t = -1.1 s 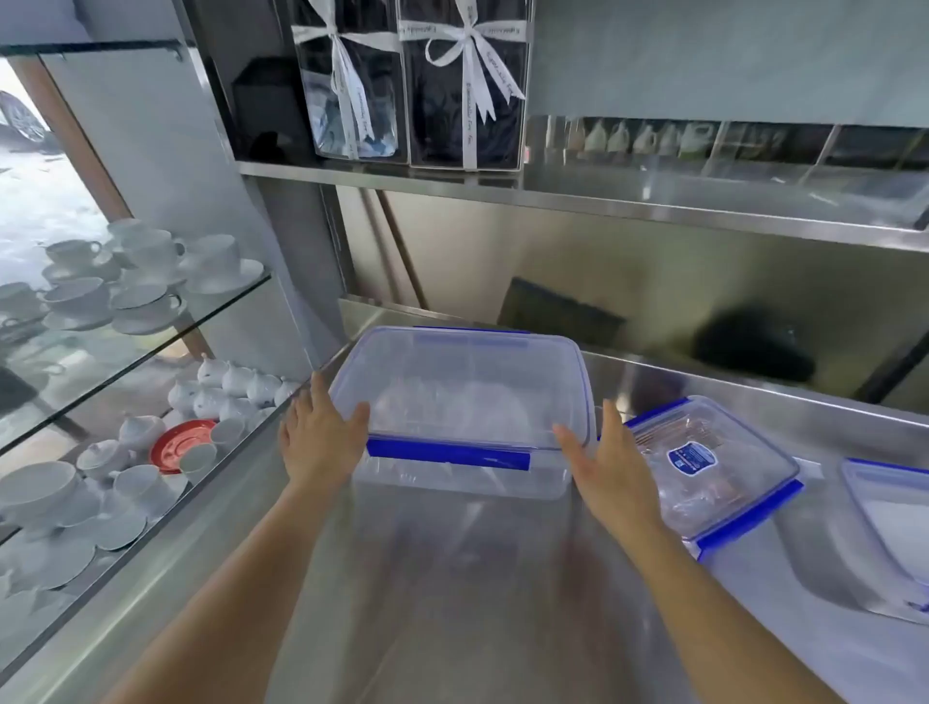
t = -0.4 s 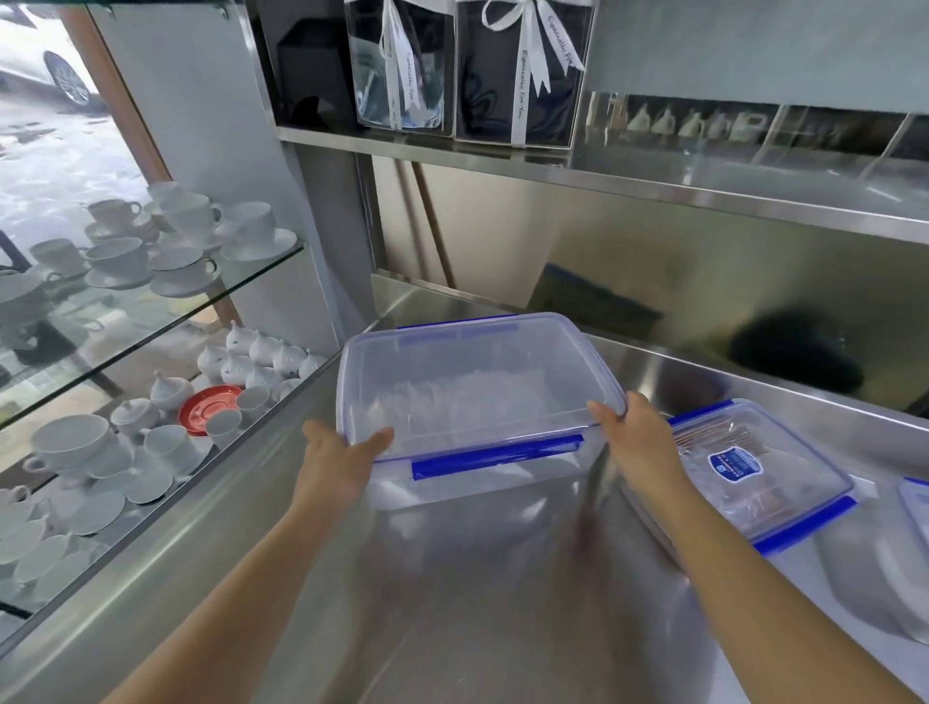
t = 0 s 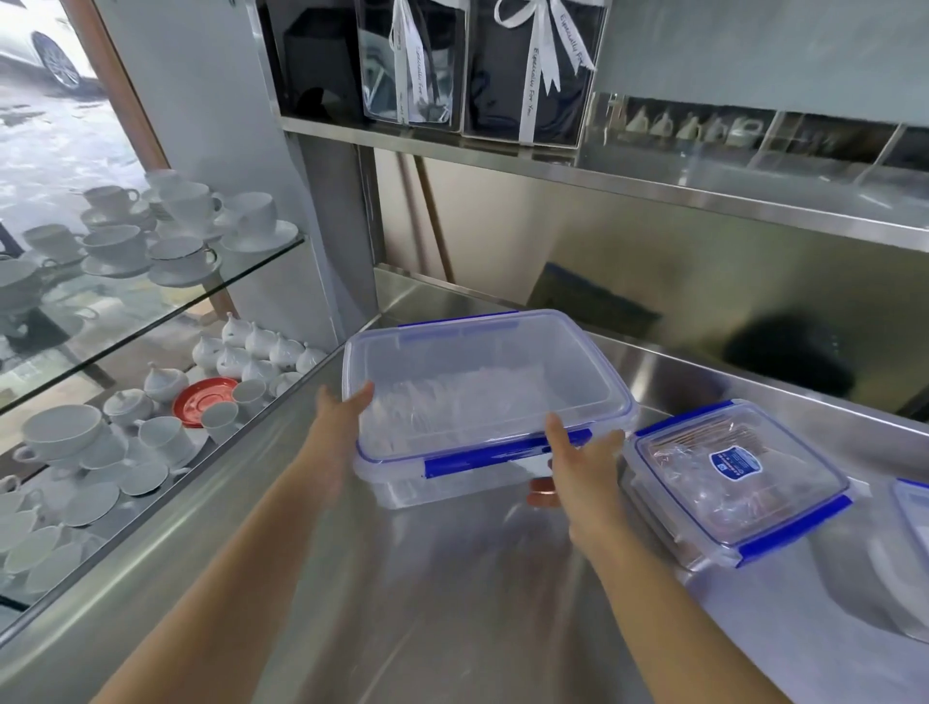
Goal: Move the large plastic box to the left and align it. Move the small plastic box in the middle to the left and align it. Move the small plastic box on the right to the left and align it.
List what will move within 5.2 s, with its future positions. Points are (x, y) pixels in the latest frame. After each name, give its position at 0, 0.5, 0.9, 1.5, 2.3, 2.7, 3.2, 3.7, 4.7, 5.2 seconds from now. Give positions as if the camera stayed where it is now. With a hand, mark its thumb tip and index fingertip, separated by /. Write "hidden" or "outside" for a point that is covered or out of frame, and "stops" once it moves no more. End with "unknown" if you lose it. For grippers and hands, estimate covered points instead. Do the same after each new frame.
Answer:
large clear plastic box with blue clips: (486, 399) (469, 409) (482, 414) (488, 417) (471, 408) stops
small plastic box with blue label: (737, 479) (737, 479) (737, 479) (737, 479) (746, 483) (723, 476) (685, 464) (676, 452) stops
small plastic box with white contents: (912, 552) (912, 552) (912, 552) (912, 552) (912, 552) (912, 552) (912, 552) (912, 552) outside outside
left hand: (370, 380)/(340, 387) (411, 442)/(349, 445) (471, 480)/(417, 474) (469, 487)/(392, 437) (744, 479)/(721, 401) (672, 464)/(641, 424) (682, 492)/(637, 448) (691, 519)/(681, 454) (805, 526)/(781, 473) outside/(918, 461)
right hand: (550, 417)/(601, 410) (541, 401)/(575, 389) (551, 388)/(580, 373) (557, 396)/(582, 386) (740, 506)/(803, 507) (734, 514)/(768, 493) (743, 490)/(733, 471) (741, 477)/(728, 459) outside/(924, 561) outside

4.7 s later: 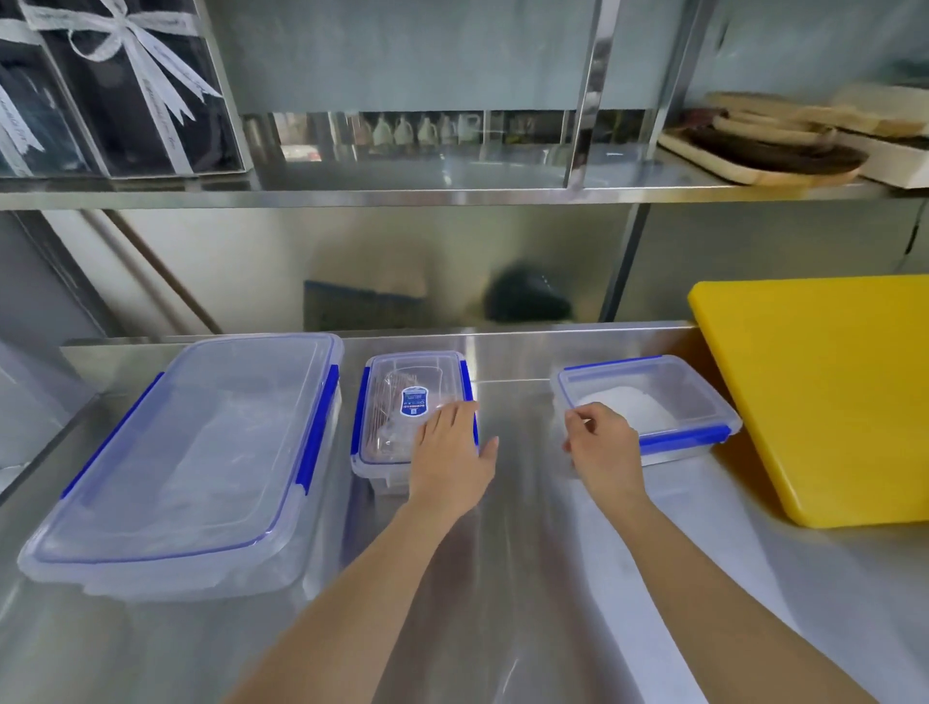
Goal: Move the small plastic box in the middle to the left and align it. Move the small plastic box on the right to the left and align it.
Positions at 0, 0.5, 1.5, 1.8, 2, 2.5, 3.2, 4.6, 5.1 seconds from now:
small plastic box with white contents: (643, 409) (642, 413) (570, 418) (554, 414) (554, 414) (559, 410) (557, 410) (610, 408) (605, 409)
left hand: (493, 433)/(473, 400) (595, 382)/(565, 353) (563, 423)/(533, 403) (548, 419)/(523, 400) (551, 420)/(524, 399) (552, 451)/(509, 410) (544, 445)/(507, 418) (444, 404)/(415, 382) (410, 431)/(375, 411)
right hand: (575, 414)/(564, 422) (665, 418)/(690, 428) (620, 389)/(607, 398) (605, 385)/(589, 393) (612, 388)/(593, 400) (604, 414)/(619, 402) (587, 429)/(606, 405) (566, 400)/(576, 374) (463, 428)/(483, 408)

